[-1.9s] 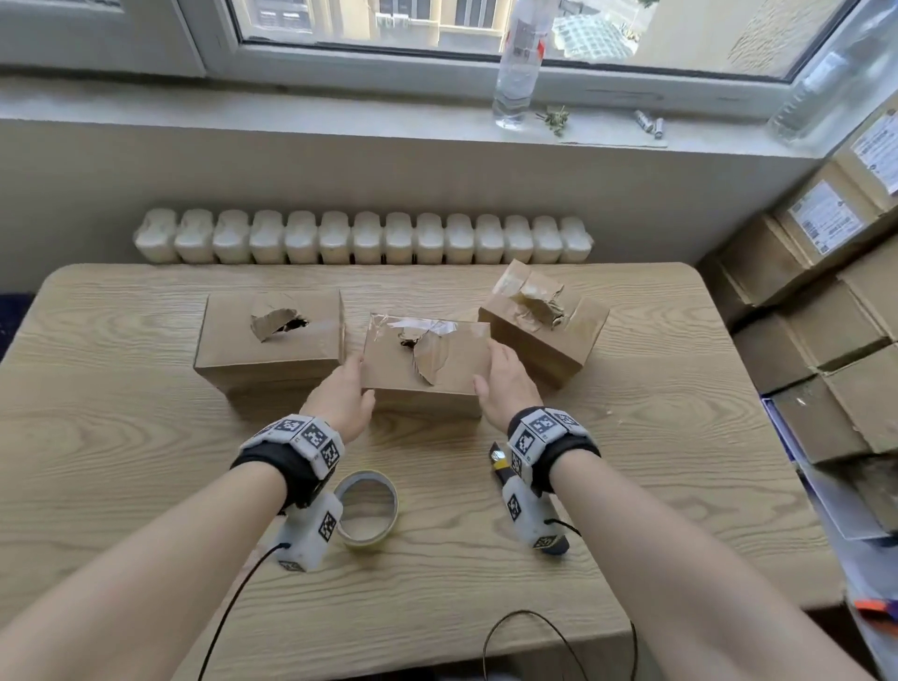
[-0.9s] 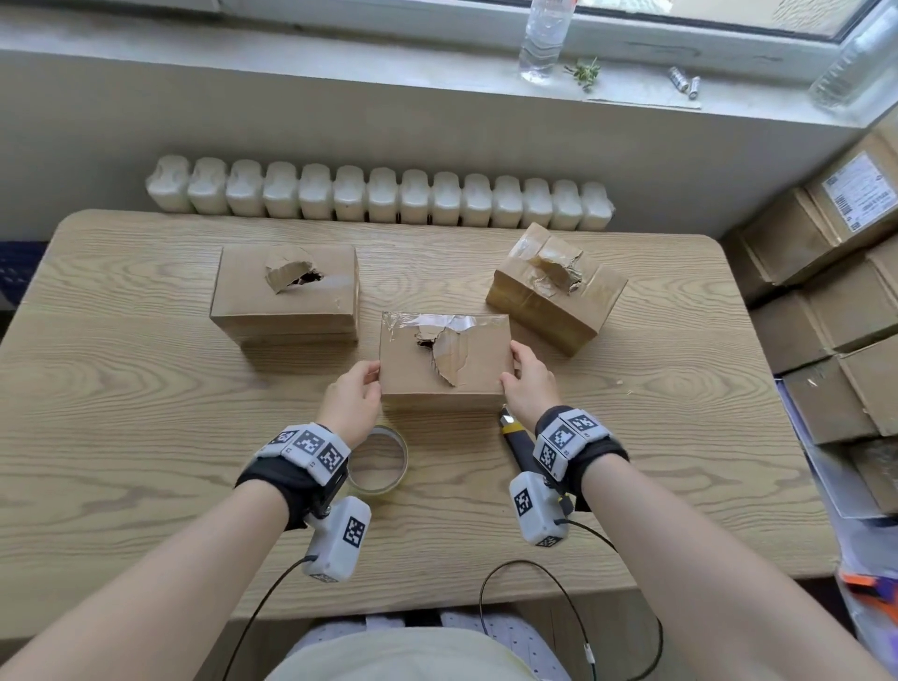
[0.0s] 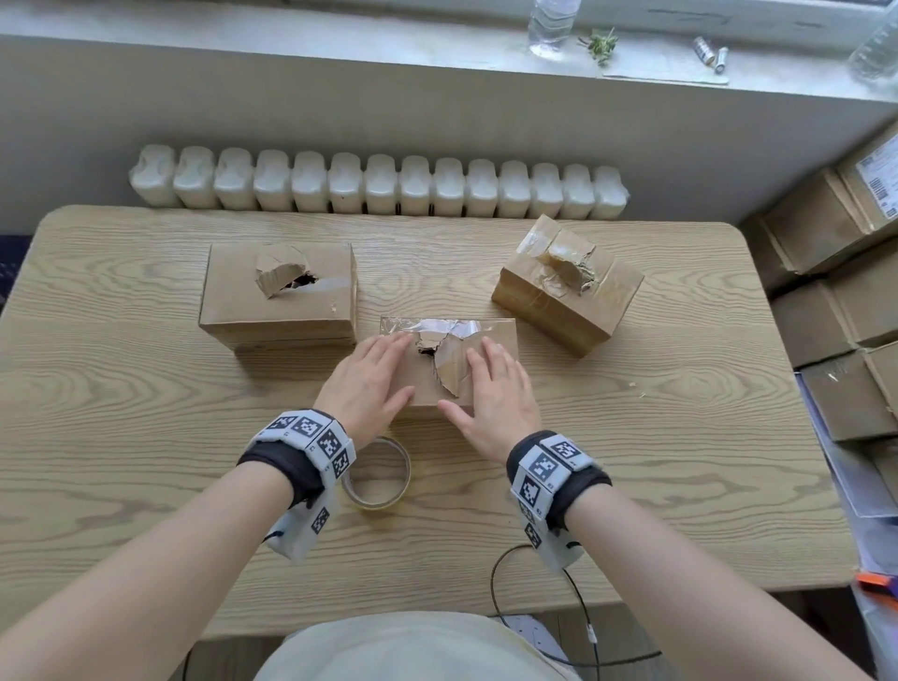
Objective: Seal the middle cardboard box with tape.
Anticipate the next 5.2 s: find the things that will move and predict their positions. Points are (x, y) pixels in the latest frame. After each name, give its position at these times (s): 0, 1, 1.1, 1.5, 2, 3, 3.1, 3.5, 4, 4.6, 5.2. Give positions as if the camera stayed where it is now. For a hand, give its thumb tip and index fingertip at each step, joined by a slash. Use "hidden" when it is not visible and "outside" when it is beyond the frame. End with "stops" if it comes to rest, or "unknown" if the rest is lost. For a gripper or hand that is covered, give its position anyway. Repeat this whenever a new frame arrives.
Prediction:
roll of yellowish clear tape: (376, 472) (376, 472) (376, 472) (376, 472) (376, 472) (376, 472) (381, 469) (376, 457) (367, 440) (364, 428) (318, 401)
left hand: (413, 383)/(411, 329) (418, 391)/(417, 340) (419, 392)/(414, 338) (420, 391)/(420, 346) (420, 396)/(419, 344) (391, 461)/(380, 447) (395, 502)/(370, 494) (375, 491)/(372, 485) (363, 466)/(360, 453) (357, 439)/(347, 443) (346, 383)/(312, 401)
right hand: (441, 396)/(471, 344) (440, 393)/(445, 351) (433, 400)/(441, 358) (436, 414)/(440, 358) (431, 405)/(431, 348) (413, 421)/(419, 351) (414, 420)/(419, 351) (425, 422)/(438, 353) (403, 399)/(401, 390) (396, 401)/(399, 404) (435, 376)/(436, 378)

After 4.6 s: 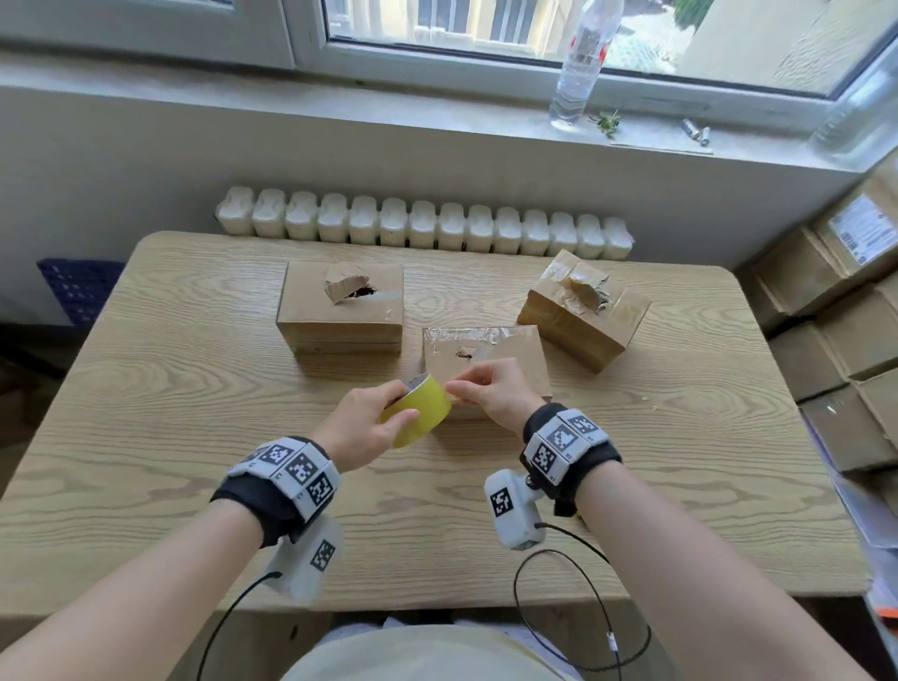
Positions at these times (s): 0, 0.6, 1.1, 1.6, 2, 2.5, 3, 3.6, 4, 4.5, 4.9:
roll of yellowish clear tape: (418, 407) (378, 384) (398, 358) (408, 356) (408, 357) (405, 358) (398, 368) (398, 369) stops
black and yellow utility knife: hidden (567, 465) (567, 465) (567, 465) hidden hidden hidden hidden (557, 460) (552, 466) (462, 393)
left hand: (416, 410)/(407, 414) (406, 367)/(377, 380) (426, 342)/(405, 352) (432, 346)/(412, 348) (430, 348)/(411, 350) (430, 348)/(411, 353) (415, 359)/(415, 354) (417, 358)/(422, 353) (421, 359)/(422, 354) (415, 356)/(421, 353) (412, 363)/(423, 357)
right hand: (446, 385)/(449, 387) (481, 363)/(480, 366) (494, 343)/(505, 354) (494, 347)/(503, 357) (486, 341)/(496, 315) (474, 375)/(488, 334) (460, 389)/(464, 344) (527, 401)/(531, 397) (539, 468)/(561, 449) (538, 470)/(550, 459) (455, 378)/(455, 370)

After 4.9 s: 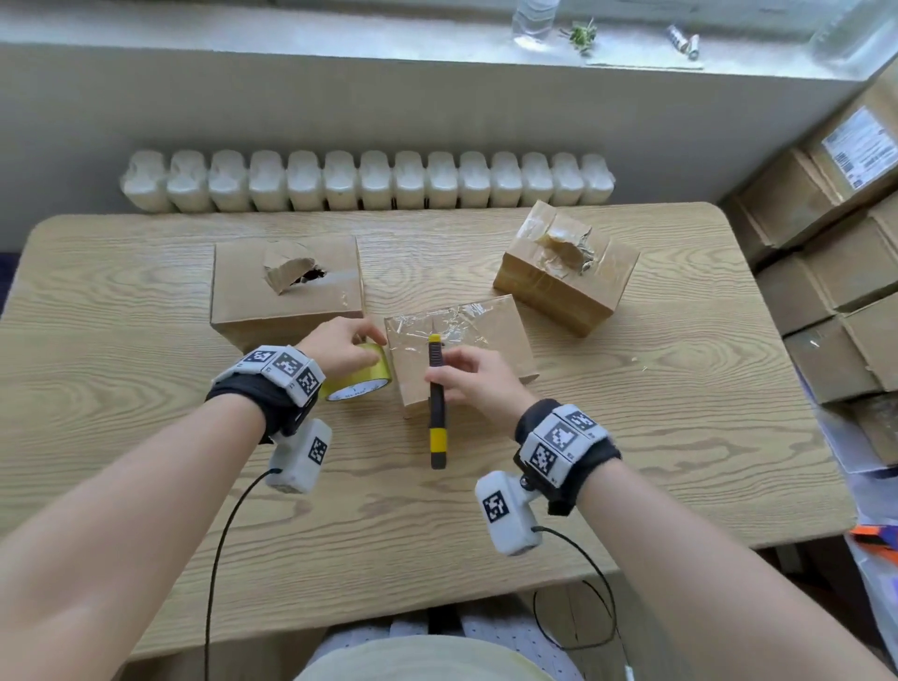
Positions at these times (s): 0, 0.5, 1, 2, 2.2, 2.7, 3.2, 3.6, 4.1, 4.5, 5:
cardboard box with torn top: (460, 354) (460, 354) (460, 354) (460, 354) (460, 354) (460, 354) (452, 345) (444, 352) stops
roll of yellowish clear tape: (358, 372) (347, 383) (339, 385) (335, 389) (336, 390) (338, 393) (320, 407) (320, 400) (336, 403) (363, 407) (333, 404)
black and yellow utility knife: (436, 399) (419, 388) (393, 423) (424, 454) (430, 455) (441, 460) stops
left hand: (378, 358)/(390, 348) (375, 371)/(373, 357) (366, 353)/(365, 356) (361, 354)/(361, 360) (362, 355)/(363, 361) (366, 358)/(363, 364) (343, 371)/(343, 376) (334, 367)/(345, 366) (358, 375)/(370, 367) (393, 379)/(380, 357) (368, 386)/(333, 402)
right hand: (427, 375)/(427, 364) (417, 365)/(417, 359) (376, 389)/(386, 393) (417, 464)/(422, 442) (436, 460)/(430, 440) (393, 425)/(395, 404) (394, 419)/(389, 379) (401, 399)/(374, 344) (368, 365)/(371, 359) (393, 373)/(400, 376) (447, 367)/(453, 371)

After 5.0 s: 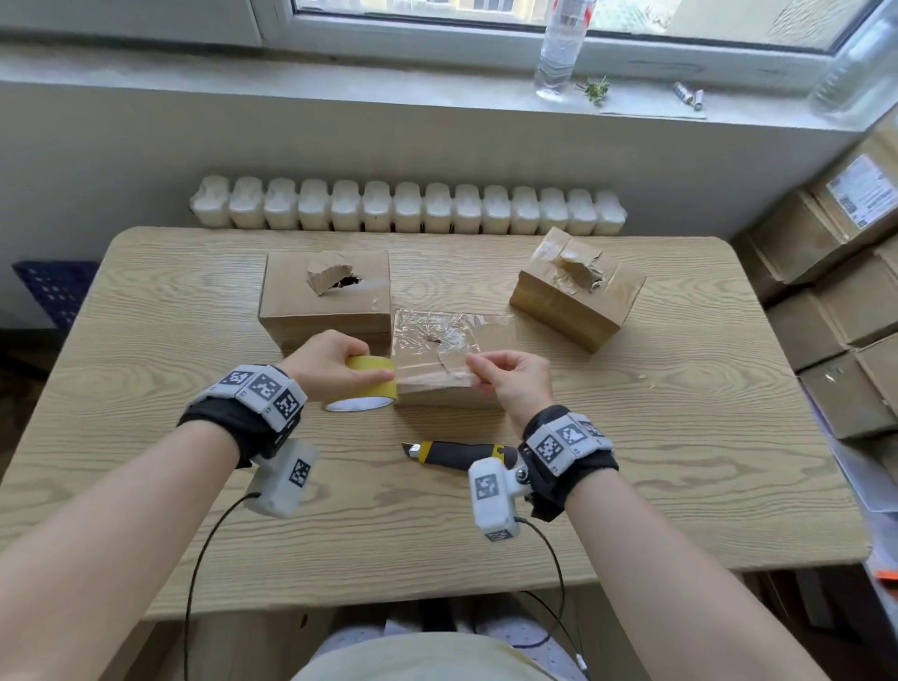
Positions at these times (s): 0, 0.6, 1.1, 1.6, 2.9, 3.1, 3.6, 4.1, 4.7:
roll of yellowish clear tape: (361, 385) (346, 368) (350, 367) (350, 367) (361, 387) stops
black and yellow utility knife: (460, 455) (460, 455) (460, 455) (460, 455) (460, 455) (460, 455) (452, 454) (461, 445) (445, 418)
left hand: (392, 372)/(361, 383) (381, 355)/(363, 362) (386, 357)/(372, 359) (389, 356)/(384, 352) (403, 365)/(397, 364) (399, 367)/(397, 363) (395, 360)/(399, 359) (402, 357)/(402, 361) (402, 351)/(399, 356)
right hand: (463, 361)/(468, 365) (472, 354)/(479, 359) (472, 355)/(477, 360) (474, 355)/(486, 356) (498, 398)/(486, 341) (487, 411)/(471, 391) (443, 469)/(446, 437) (443, 456)/(445, 433) (433, 383)/(430, 400)

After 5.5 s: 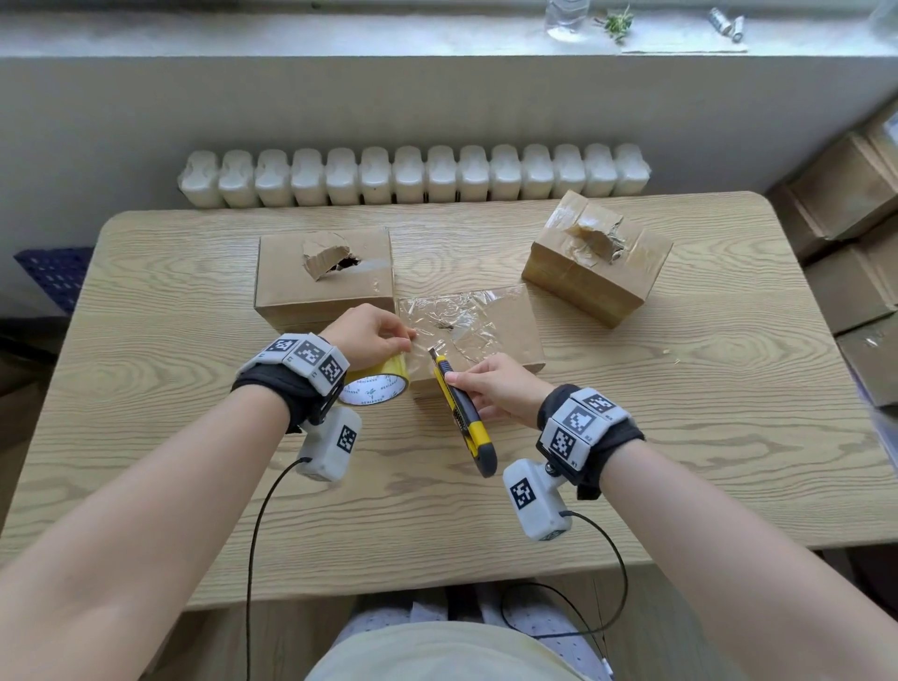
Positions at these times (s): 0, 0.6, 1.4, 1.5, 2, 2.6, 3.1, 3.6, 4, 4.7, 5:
cardboard box with torn top: (469, 337) (469, 337) (469, 337) (469, 337) (469, 337) (475, 357) stops
roll of yellowish clear tape: (372, 378) (373, 380) (370, 387) (370, 385) (349, 381) (356, 379) (381, 381) (393, 377) (379, 375) (372, 376) (371, 376)
black and yellow utility knife: (464, 413) (491, 468) (490, 445) stops
left hand: (411, 344)/(412, 352) (409, 344)/(412, 351) (403, 343)/(402, 349) (404, 345)/(402, 351) (386, 342)/(386, 349) (393, 335)/(393, 342) (414, 337)/(419, 336) (404, 362)/(421, 322) (399, 349)/(364, 371) (402, 351)/(372, 373) (402, 350)/(373, 371)
right hand: (443, 374)/(450, 396) (459, 447)/(466, 443) (456, 403)/(454, 380) (444, 399)/(444, 347) (435, 418)/(417, 360) (454, 389)/(447, 340) (442, 332)/(445, 341) (446, 333)/(452, 338) (483, 321)/(485, 329) (480, 327)/(486, 337) (483, 327)/(490, 335)

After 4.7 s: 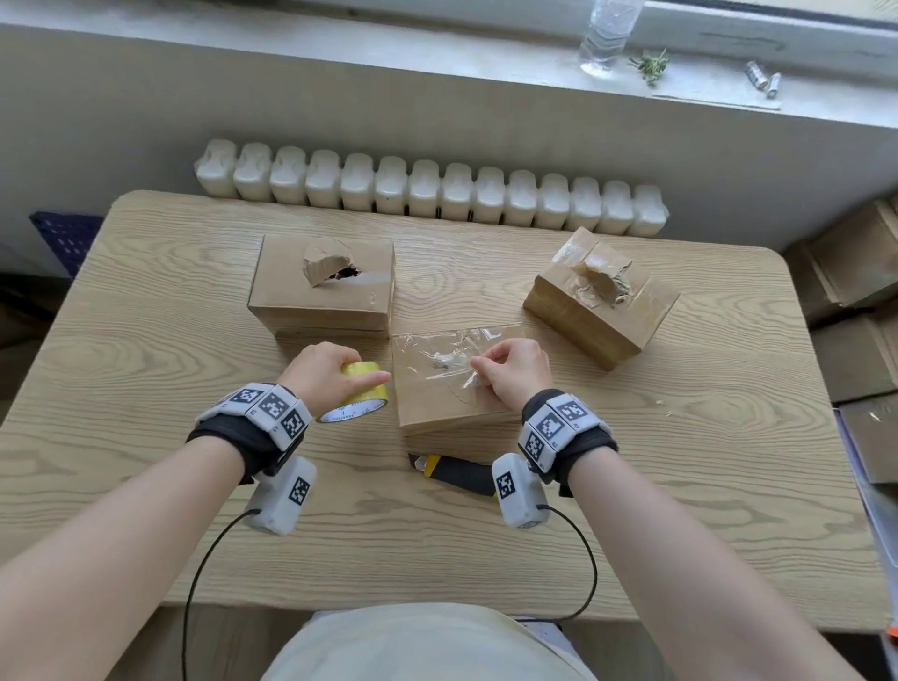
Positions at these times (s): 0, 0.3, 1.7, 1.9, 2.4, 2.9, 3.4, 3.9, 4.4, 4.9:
cardboard box with torn top: (460, 383) (460, 383) (460, 383) (464, 387) (435, 360) (448, 359) (471, 384) (500, 373) stops
roll of yellowish clear tape: (354, 393) (354, 392) (359, 396) (359, 395) (345, 340) (419, 303) (493, 341) (423, 327) (420, 341) (429, 354)
left hand: (387, 372)/(354, 390) (388, 370)/(356, 387) (391, 364)/(363, 387) (389, 364)/(361, 389) (350, 315)/(329, 334) (433, 271)/(414, 280) (504, 304)/(472, 326) (477, 319)/(452, 327) (469, 326)/(438, 338) (476, 338)/(442, 347)
right hand: (470, 356)/(476, 367) (474, 357)/(480, 365) (412, 440)/(419, 330) (403, 446)/(382, 331) (397, 399)/(400, 283) (432, 383)/(484, 277) (488, 418)/(519, 301) (524, 434)/(538, 315) (529, 433)/(544, 315) (450, 428)/(474, 295)

